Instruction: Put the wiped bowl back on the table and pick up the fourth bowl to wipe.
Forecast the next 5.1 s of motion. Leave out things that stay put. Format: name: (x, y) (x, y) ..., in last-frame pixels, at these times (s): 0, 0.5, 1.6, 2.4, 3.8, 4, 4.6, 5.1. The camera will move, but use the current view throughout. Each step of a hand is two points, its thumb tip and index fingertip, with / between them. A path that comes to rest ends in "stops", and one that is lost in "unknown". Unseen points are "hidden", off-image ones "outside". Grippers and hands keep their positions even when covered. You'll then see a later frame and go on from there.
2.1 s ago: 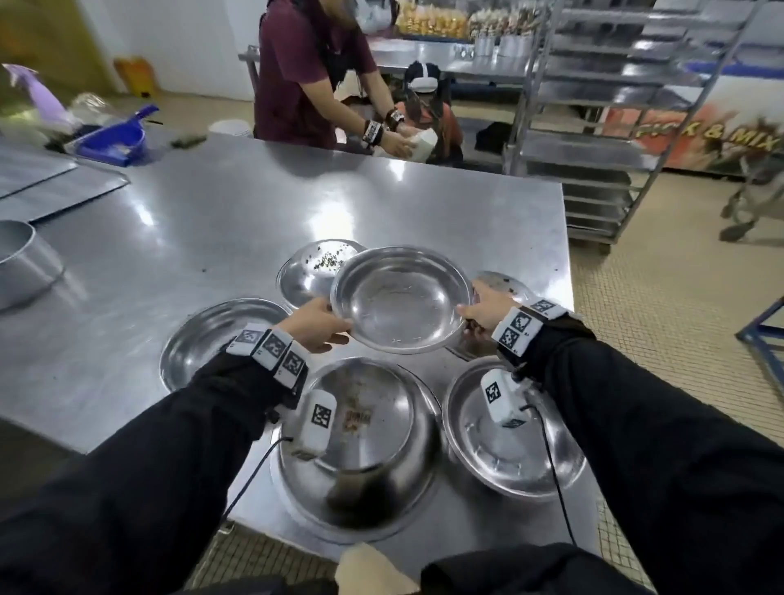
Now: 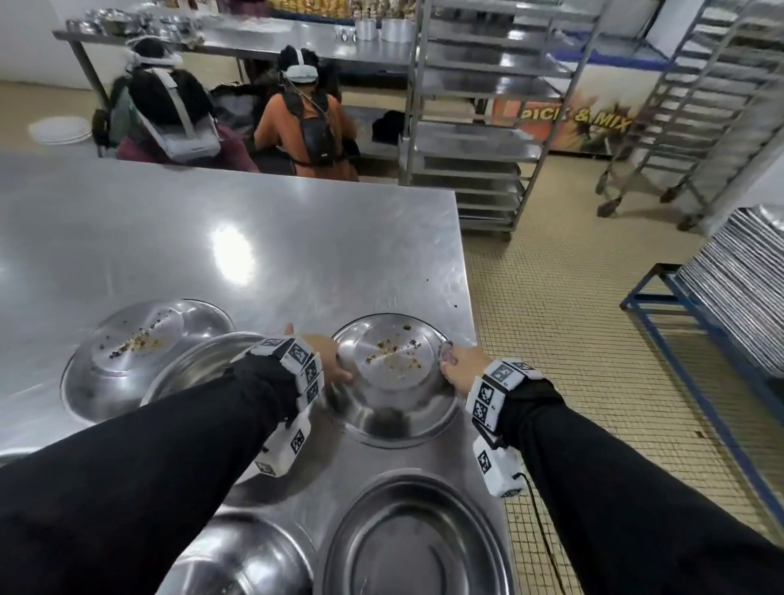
steel bowl with sticker inside: (392, 377) (431, 356) (613, 538) outside outside outside outside outside
small grey-purple cloth: (447, 355) (491, 343) (765, 524) outside outside outside outside outside
left hand: (355, 371)/(335, 365) (399, 357)/(380, 341) (537, 443)/(515, 456) (659, 593)/outside (648, 584)/outside outside (694, 579)/outside (731, 580)/outside
right hand: (451, 355)/(452, 364) (476, 348)/(492, 329) (768, 546)/(743, 513) outside outside outside outside outside

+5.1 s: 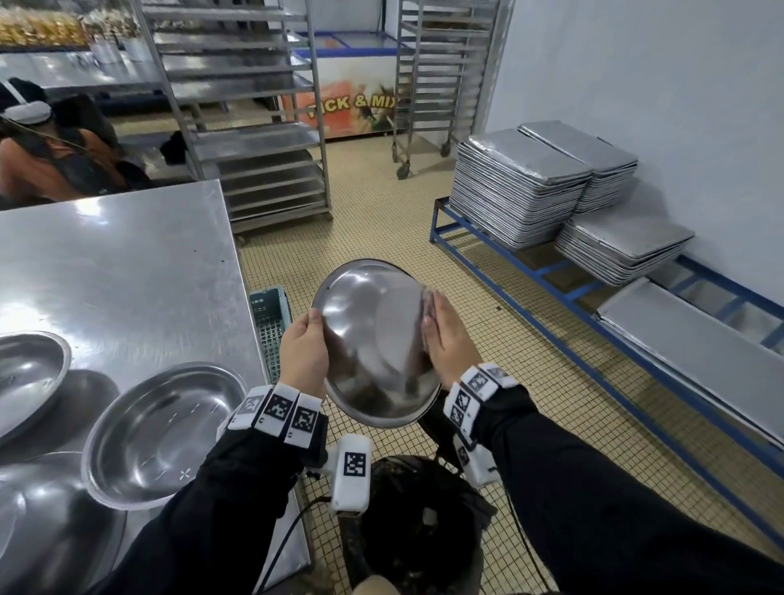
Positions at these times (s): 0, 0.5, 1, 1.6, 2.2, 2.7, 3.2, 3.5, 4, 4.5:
steel bowl with sticker inside: (376, 342) (376, 349) (380, 401) (386, 430) (386, 436) (396, 447) (391, 438) (391, 416) (396, 420) (388, 438)
small grey-purple cloth: (428, 312) (397, 305) (434, 348) (412, 377) (417, 379) (406, 385) (395, 381) (404, 361) (402, 342) (437, 380)
left hand: (313, 309)/(335, 317) (317, 315)/(337, 327) (330, 350)/(337, 368) (335, 400)/(346, 417) (351, 398)/(345, 424) (359, 412)/(357, 402) (358, 394)/(364, 400) (349, 390)/(360, 403) (356, 390)/(367, 403) (315, 426)/(328, 419)
right hand: (424, 317)/(434, 288) (385, 334)/(393, 296) (436, 352)/(431, 334) (416, 370)/(404, 360) (420, 362)/(407, 360) (402, 372)/(398, 378) (398, 388)/(386, 369) (416, 355)/(404, 348) (405, 358)/(393, 336) (432, 362)/(424, 371)

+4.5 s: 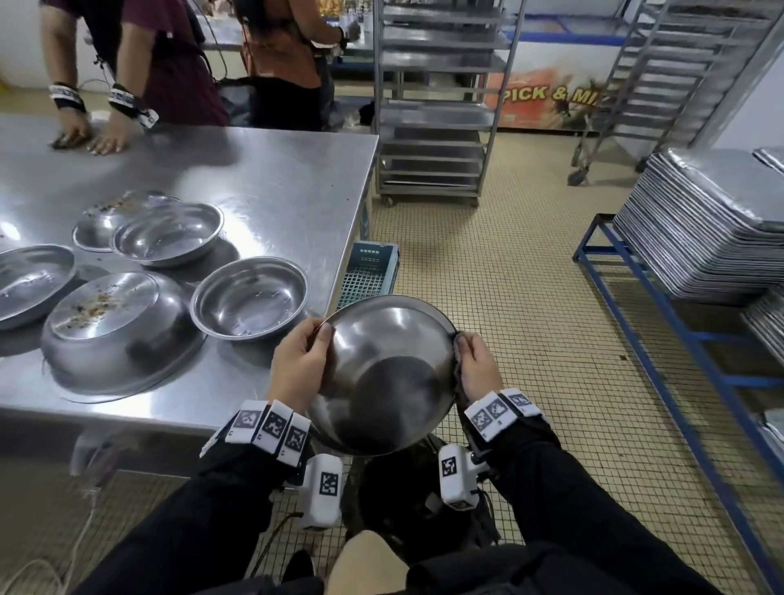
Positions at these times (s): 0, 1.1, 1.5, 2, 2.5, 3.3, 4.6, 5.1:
steel bowl with sticker inside: (385, 374) (394, 365) (393, 364) (394, 365) (393, 387) (388, 372) (397, 400) (383, 380)
small grey-purple cloth: (458, 353) (431, 308) (415, 310) (460, 345) (425, 335) (428, 316) (413, 335) (401, 310)
left hand: (327, 329)/(337, 327) (368, 309)/(378, 319) (365, 310)/(376, 320) (337, 317)/(348, 331) (368, 335)/(372, 323) (351, 315)/(361, 329) (366, 339)/(370, 326) (355, 319)/(365, 327)
right hand: (460, 334)/(450, 340) (422, 318)/(425, 307) (414, 331)/(414, 313) (467, 332)/(457, 331) (429, 326)/(421, 329) (435, 317)/(434, 307) (417, 329)/(411, 331) (395, 335)/(395, 310)

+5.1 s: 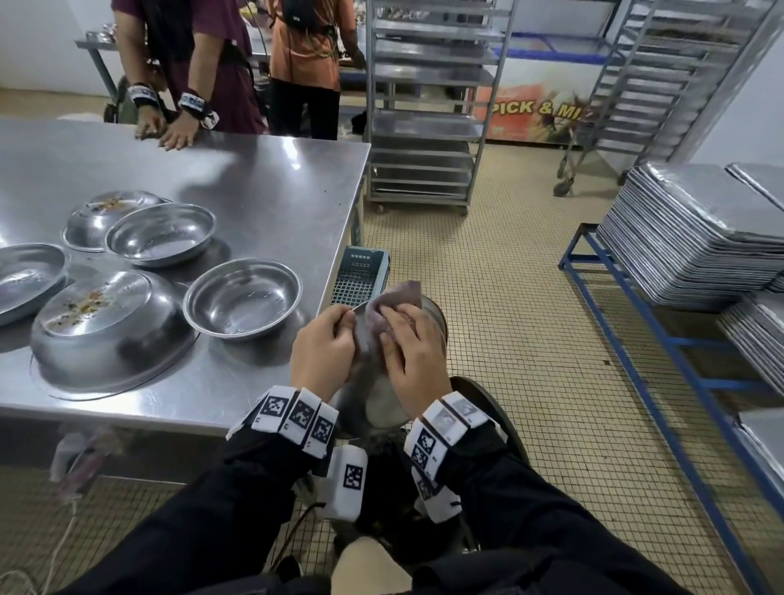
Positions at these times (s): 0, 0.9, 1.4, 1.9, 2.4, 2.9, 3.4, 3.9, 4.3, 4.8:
steel bowl with sticker inside: (374, 374) (378, 354) (392, 381) (392, 328) (389, 303) (377, 270) (357, 286) (369, 299) (354, 291) (366, 250)
small grey-purple cloth: (392, 307) (441, 315) (442, 325) (456, 334) (444, 361) (427, 351) (453, 326) (367, 283) (373, 311) (353, 311)
left hand: (348, 315)/(357, 323) (320, 308)/(330, 330) (353, 332)/(357, 325) (354, 315)/(358, 330) (371, 335)/(358, 316) (341, 312)/(343, 308) (314, 279)/(320, 277) (336, 259)/(340, 267) (320, 250)/(327, 261) (319, 236)/(320, 247)
right hand: (386, 330)/(386, 307) (450, 317)/(444, 308) (449, 323)/(442, 322) (472, 303)/(455, 328) (435, 337)/(436, 333) (436, 302)/(428, 313) (460, 315)/(454, 327) (366, 306)/(371, 301) (383, 314)/(387, 305) (355, 321)/(367, 317)

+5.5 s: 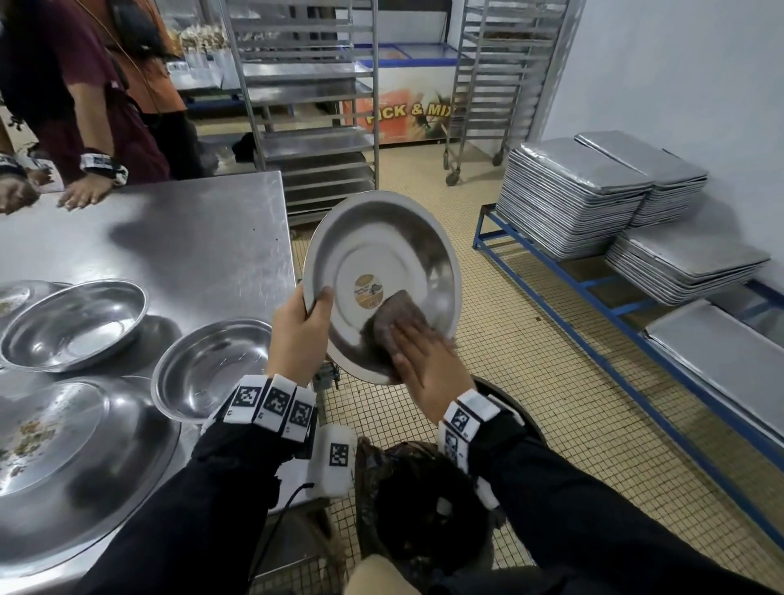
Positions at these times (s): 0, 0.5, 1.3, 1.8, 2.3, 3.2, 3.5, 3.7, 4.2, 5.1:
steel bowl with sticker inside: (381, 287) (388, 293) (382, 285) (357, 302) (369, 294) (378, 311) (376, 298) (377, 259) (354, 285) (385, 296)
small grey-purple cloth: (394, 319) (436, 299) (476, 297) (435, 325) (405, 318) (465, 278) (468, 301) (468, 300) (405, 322) (442, 301)
left hand: (330, 286)/(338, 305) (333, 294)/(342, 312) (352, 334)/(312, 290) (320, 325)/(315, 297) (319, 299)/(324, 283) (314, 315)/(319, 306) (324, 321)/(311, 293) (362, 328)/(346, 300) (314, 312)/(317, 301) (334, 300)/(345, 299)
right hand: (401, 351)/(392, 324) (425, 333)/(430, 300) (461, 296)/(468, 306) (419, 332)/(421, 323) (394, 354)/(392, 326) (449, 282)/(461, 282) (452, 303)/(463, 317) (452, 295)/(458, 305) (387, 338)/(387, 309) (426, 337)/(432, 303)

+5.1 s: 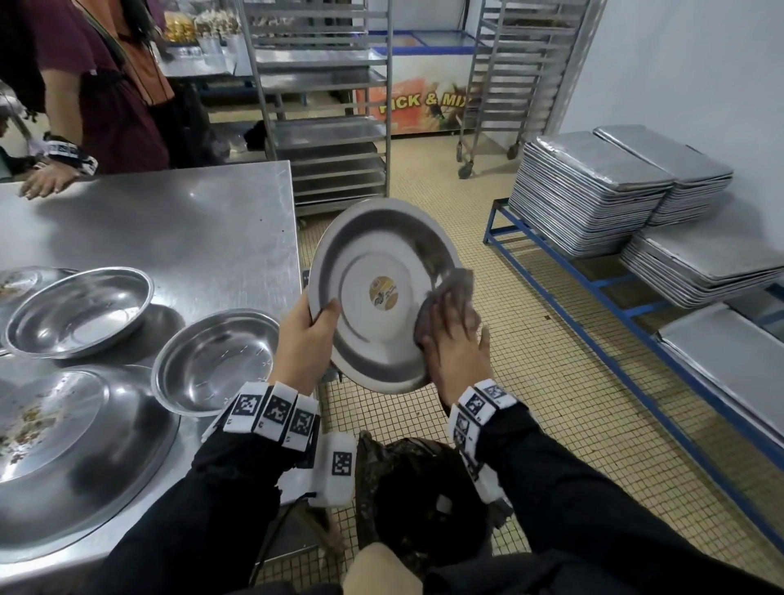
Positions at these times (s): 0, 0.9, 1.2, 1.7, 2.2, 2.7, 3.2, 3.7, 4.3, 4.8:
steel bowl with sticker inside: (386, 294) (369, 255) (341, 270) (363, 284) (368, 291) (380, 336) (343, 264) (351, 293) (364, 294) (377, 309)
small grey-purple cloth: (446, 301) (463, 282) (439, 306) (377, 318) (408, 318) (451, 286) (437, 288) (347, 333) (396, 319) (459, 263)
left hand: (333, 297)/(344, 296) (337, 303)/(333, 289) (301, 305)/(306, 289) (311, 283)/(318, 296) (316, 288)/(324, 300) (316, 316)/(322, 312) (317, 311)/(318, 294) (301, 302)/(303, 289) (311, 293)/(318, 287) (318, 304)/(324, 303)
right hand: (428, 336)/(436, 301) (448, 280)/(447, 292) (439, 304)/(438, 291) (376, 349)/(371, 315) (395, 348)/(391, 320) (437, 297)/(443, 295) (426, 288)/(425, 283) (337, 371)/(333, 335) (397, 345)/(388, 329) (452, 270)/(454, 264)

